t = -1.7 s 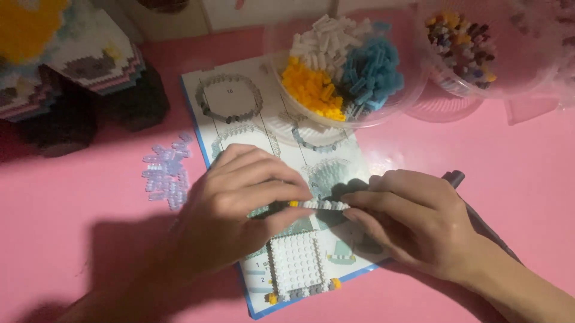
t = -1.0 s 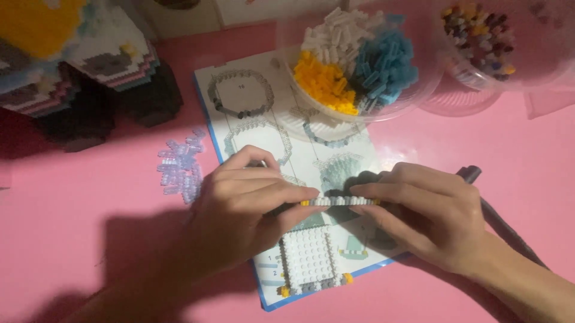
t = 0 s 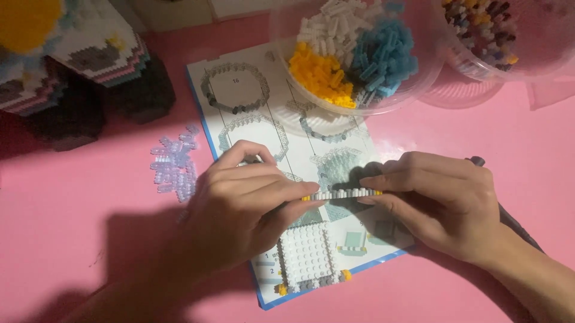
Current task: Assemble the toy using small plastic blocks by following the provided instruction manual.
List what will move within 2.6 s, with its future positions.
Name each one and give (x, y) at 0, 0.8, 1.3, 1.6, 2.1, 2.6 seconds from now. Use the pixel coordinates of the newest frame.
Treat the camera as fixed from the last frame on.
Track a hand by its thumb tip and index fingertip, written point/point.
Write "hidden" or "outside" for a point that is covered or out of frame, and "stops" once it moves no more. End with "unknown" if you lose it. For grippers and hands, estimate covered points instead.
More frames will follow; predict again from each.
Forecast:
left hand: (323, 200)/(311, 197) (319, 200)/(310, 192) (311, 193)/(308, 185) (307, 190)/(308, 191) (316, 204)/(310, 189) (314, 202)/(308, 194)
right hand: (376, 198)/(367, 187) (375, 196)/(366, 181) (366, 208)/(366, 184) (367, 208)/(369, 188) (366, 209)/(370, 188) (372, 211)/(374, 191)

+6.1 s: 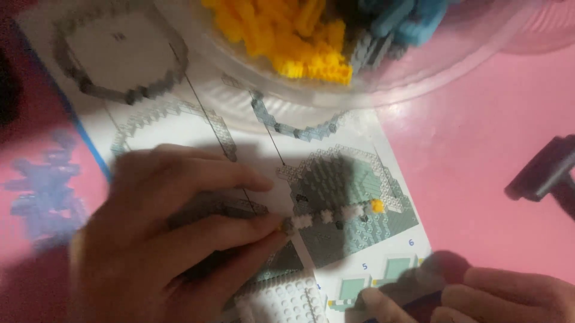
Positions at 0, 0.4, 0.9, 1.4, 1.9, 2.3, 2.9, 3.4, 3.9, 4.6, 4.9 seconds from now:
gray and white block strip with yellow ends: (331, 215) (307, 242) (311, 235) stops
long white block strip: hidden hidden hidden hidden hidden hidden (269, 226) (276, 199) (276, 242) (264, 200) (266, 197)
small white block: hidden hidden hidden hidden hidden hidden (287, 169) (322, 194) (294, 243) (286, 204) (276, 204)
left hand: (290, 242)/(272, 237) (278, 256)/(267, 250) (284, 233)/(270, 214) (280, 228)/(276, 207) (285, 228)/(278, 213) (282, 227)/(279, 209) (261, 311)/(278, 252) (269, 218)/(282, 195) (273, 260)/(266, 253) (256, 202)/(271, 213) (259, 198)/(271, 206)
right hand: (419, 284)/outside (367, 282)/(357, 263) (335, 23)/(336, 20) outside (298, 11)/outside outside (290, 199)/(278, 176) (314, 211)/(321, 200) (296, 258)/(275, 228) (296, 214)/(293, 201) (292, 214)/(283, 200)

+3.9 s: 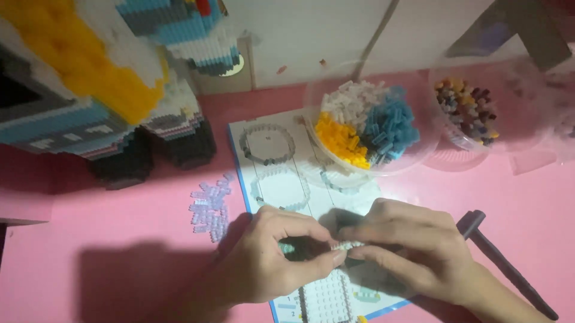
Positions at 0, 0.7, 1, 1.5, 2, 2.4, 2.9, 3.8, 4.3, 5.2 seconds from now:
long white block strip: (341, 246) (330, 219) (331, 219) (329, 216) (329, 216) (327, 212) (325, 226) (321, 236) (325, 239) (326, 238)
small white block: (357, 244) (346, 223) (341, 221) (340, 220) (338, 219) (334, 215) (343, 226) hidden hidden hidden
left hand: (341, 257)/(331, 256) (327, 219)/(333, 231) (327, 218)/(331, 227) (328, 215)/(332, 230) (327, 216)/(329, 229) (326, 212)/(327, 227) (337, 234)/(334, 232) (337, 238)/(333, 241) (340, 242)/(334, 244) (339, 244)/(332, 242)
right hand: (357, 256)/(344, 233) (354, 230)/(351, 222) (352, 228)/(346, 219) (351, 229)/(349, 220) (347, 227)/(344, 220) (341, 223)/(340, 219) (349, 236)/(343, 220) (332, 110)/(323, 97) (339, 103)/(325, 98) (347, 113)/(329, 99)

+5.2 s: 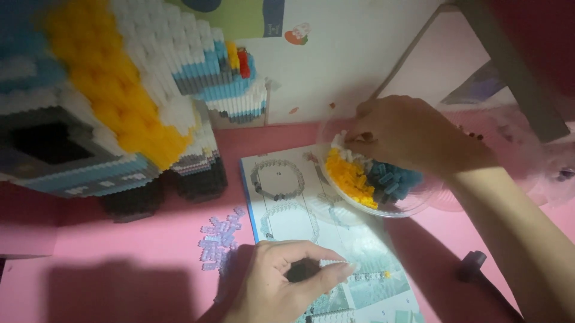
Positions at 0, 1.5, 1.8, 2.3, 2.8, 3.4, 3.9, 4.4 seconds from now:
long white block strip: (336, 263) (325, 247) (316, 244) (333, 249) (330, 251) stops
small white block: hidden hidden (389, 239) (359, 255) (353, 257) (353, 258) (347, 256) (344, 252)
left hand: (349, 269)/(341, 267) (329, 259)/(333, 245) (332, 252)/(328, 249) (338, 255)/(347, 251) (334, 254)/(350, 262) (331, 256)/(346, 264) (335, 258)/(348, 266) (336, 255)/(346, 271)
right hand: (352, 145)/(335, 131) (394, 269)/(395, 265) (400, 246)/(386, 235) (370, 261)/(362, 252) (363, 264)/(358, 253) (364, 264)/(359, 255) (357, 261)/(352, 256) (352, 258)/(348, 256)

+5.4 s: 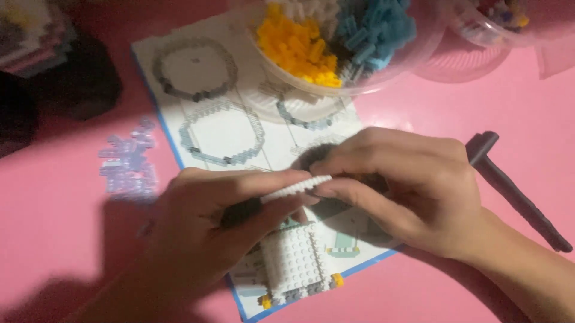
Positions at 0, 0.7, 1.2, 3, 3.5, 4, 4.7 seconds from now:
gray and white block strip with yellow ends: hidden hidden hidden (325, 174) (323, 178) (304, 181) (248, 159)
long white block strip: (296, 188) (316, 190) (315, 190) hidden hidden (394, 150) (390, 161)
left hand: (299, 205)/(311, 178) (304, 205)/(321, 186) (297, 208)/(313, 197) (301, 182)/(301, 177) (297, 186)/(295, 177) (284, 174)/(273, 163) (222, 134)/(215, 112)
right hand: (329, 189)/(318, 174) (332, 194)/(328, 180) (326, 195)/(329, 180) unknown

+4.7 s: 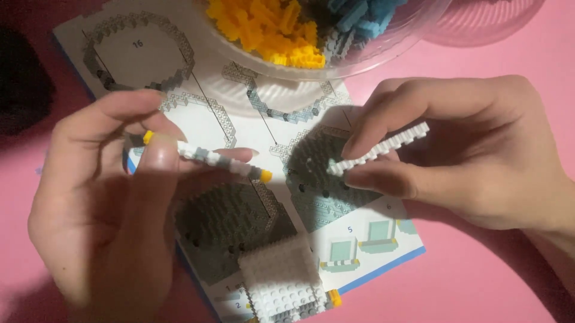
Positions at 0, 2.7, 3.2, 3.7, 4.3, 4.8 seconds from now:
gray and white block strip with yellow ends: (208, 158) hidden hidden (250, 202) (228, 210) (177, 152)
long white block strip: (379, 150) hidden hidden hidden (397, 181) (391, 158)

